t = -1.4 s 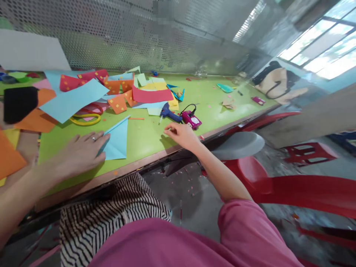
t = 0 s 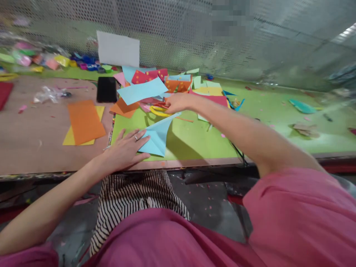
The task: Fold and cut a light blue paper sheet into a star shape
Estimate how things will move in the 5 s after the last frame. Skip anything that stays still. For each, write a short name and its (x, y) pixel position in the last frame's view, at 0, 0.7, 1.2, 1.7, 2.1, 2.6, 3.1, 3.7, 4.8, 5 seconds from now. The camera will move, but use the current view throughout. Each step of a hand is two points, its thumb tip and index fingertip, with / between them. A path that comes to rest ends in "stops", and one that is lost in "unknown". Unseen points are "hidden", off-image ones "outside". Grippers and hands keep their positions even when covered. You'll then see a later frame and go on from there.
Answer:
folded light blue paper: (157, 137) (157, 137) (157, 137) (153, 147) (152, 147) (148, 131) (148, 123) (158, 129) (149, 129) (147, 141)
scissors with red and yellow handles: (159, 108) (201, 191) (191, 189) (188, 194) (186, 197) (199, 183) (197, 173) (183, 156) stops
left hand: (146, 154)/(149, 138) (149, 151)/(152, 144) (150, 154)/(153, 144) (148, 145)/(146, 132) (150, 141)/(143, 137) (143, 125)/(140, 124) (140, 119)/(135, 115) (152, 129)/(151, 125) (150, 138)/(141, 135) (155, 147)/(145, 145)
right hand: (167, 115)/(169, 115) (206, 196)/(189, 197) (197, 200)/(182, 196) (200, 207)/(180, 203) (196, 211)/(176, 205) (192, 204)/(193, 185) (189, 186)/(189, 167) (183, 139)/(177, 131) (176, 146)/(180, 140) (180, 144)/(183, 135)

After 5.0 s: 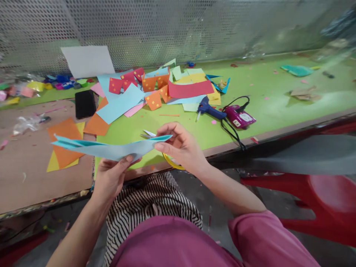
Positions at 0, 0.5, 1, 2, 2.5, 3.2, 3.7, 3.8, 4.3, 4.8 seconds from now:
folded light blue paper: (120, 150) (123, 156) (118, 161) (127, 157) (135, 156) (123, 150) (106, 150) (106, 152) (112, 140) (125, 151)
left hand: (134, 153)/(125, 153) (140, 157)/(128, 154) (139, 158)/(124, 151) (118, 153)/(115, 157) (107, 149)/(112, 151) (137, 157)/(137, 148) (151, 148)/(150, 139) (150, 143)/(150, 136) (127, 143)/(130, 142) (147, 161)/(145, 162)
right hand: (154, 146)/(159, 134) (155, 146)/(156, 142) (156, 146)/(157, 144) (168, 135)/(167, 141) (170, 132)/(171, 140) (162, 124)/(164, 134) (153, 137)/(153, 142) (154, 139)/(154, 144) (166, 129)/(164, 139) (165, 128)/(165, 136)

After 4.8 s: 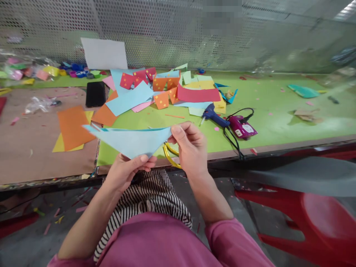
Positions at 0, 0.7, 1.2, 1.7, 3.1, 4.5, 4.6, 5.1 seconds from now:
folded light blue paper: (132, 141) (123, 139) (123, 146) (129, 128) (139, 131) (114, 114) stops
scissors with red and yellow handles: (170, 151) (170, 151) (170, 151) (170, 151) (168, 120) (158, 174) (157, 176) (158, 172)
left hand: (150, 154)/(147, 155) (146, 148)/(139, 146) (144, 156)/(137, 153) (130, 137)/(117, 125) (142, 164)/(141, 139) (132, 124)/(119, 115) stops
right hand: (173, 124)/(171, 133) (140, 146)/(148, 148) (177, 117)/(180, 124) (153, 142)/(153, 132) (149, 130)/(166, 127) unknown

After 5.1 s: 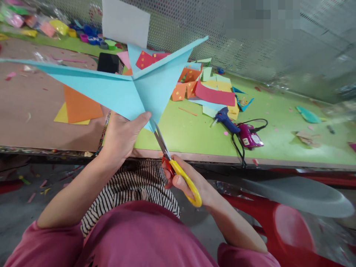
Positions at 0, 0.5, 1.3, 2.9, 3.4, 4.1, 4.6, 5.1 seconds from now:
folded light blue paper: (140, 95) (143, 95) (145, 96) (146, 98) (145, 99) (145, 103) (149, 107) (152, 109)
left hand: (156, 112)/(145, 96) (157, 113)/(146, 92) (160, 113)/(150, 101) (164, 112)/(153, 100) (159, 113)/(151, 106) (145, 104)/(138, 108) (146, 109)/(140, 113) (148, 112)/(142, 119)

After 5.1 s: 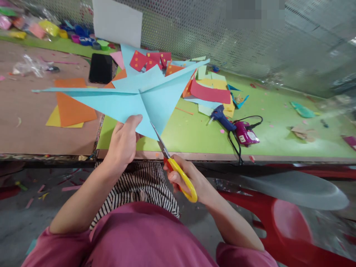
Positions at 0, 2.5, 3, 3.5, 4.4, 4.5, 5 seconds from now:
folded light blue paper: (146, 109) (156, 120) (158, 123) (155, 125) (135, 123) stops
scissors with red and yellow handles: (172, 163) (176, 160) (176, 158) (176, 159) (193, 132) (193, 132) (181, 125)
left hand: (142, 113)/(136, 120) (152, 127)/(154, 136) (154, 131)/(153, 138) (151, 130)/(153, 138) (118, 126)/(116, 128) (121, 134)/(130, 125) (126, 132)/(132, 122)
right hand: (165, 172)/(167, 171) (168, 168)/(168, 168) (168, 167)/(168, 168) (168, 162)/(168, 168) (158, 138)/(151, 129) (154, 138)/(146, 126) (171, 131)/(170, 120)

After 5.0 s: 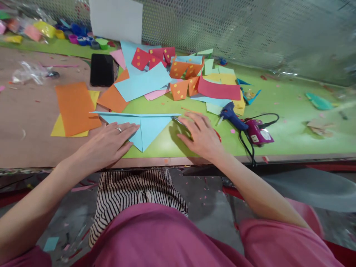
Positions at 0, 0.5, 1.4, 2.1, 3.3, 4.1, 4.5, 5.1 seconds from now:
folded light blue paper: (140, 129) (140, 129) (143, 139) (145, 130) stops
scissors with red and yellow handles: (189, 129) (205, 126) stops
left hand: (132, 139)/(137, 127) (133, 141)/(138, 132) (133, 150)/(140, 144) (140, 130)/(136, 126) (136, 140)/(146, 131) (145, 154)/(147, 134) (147, 156)/(147, 134) (151, 158)/(146, 132)
right hand: (178, 134)/(177, 122) (197, 120)/(197, 113) (159, 146)/(152, 145) (152, 131)/(155, 131) (151, 136)/(147, 127) (154, 140)/(148, 130) (153, 145)/(150, 138) (151, 147)/(149, 137)

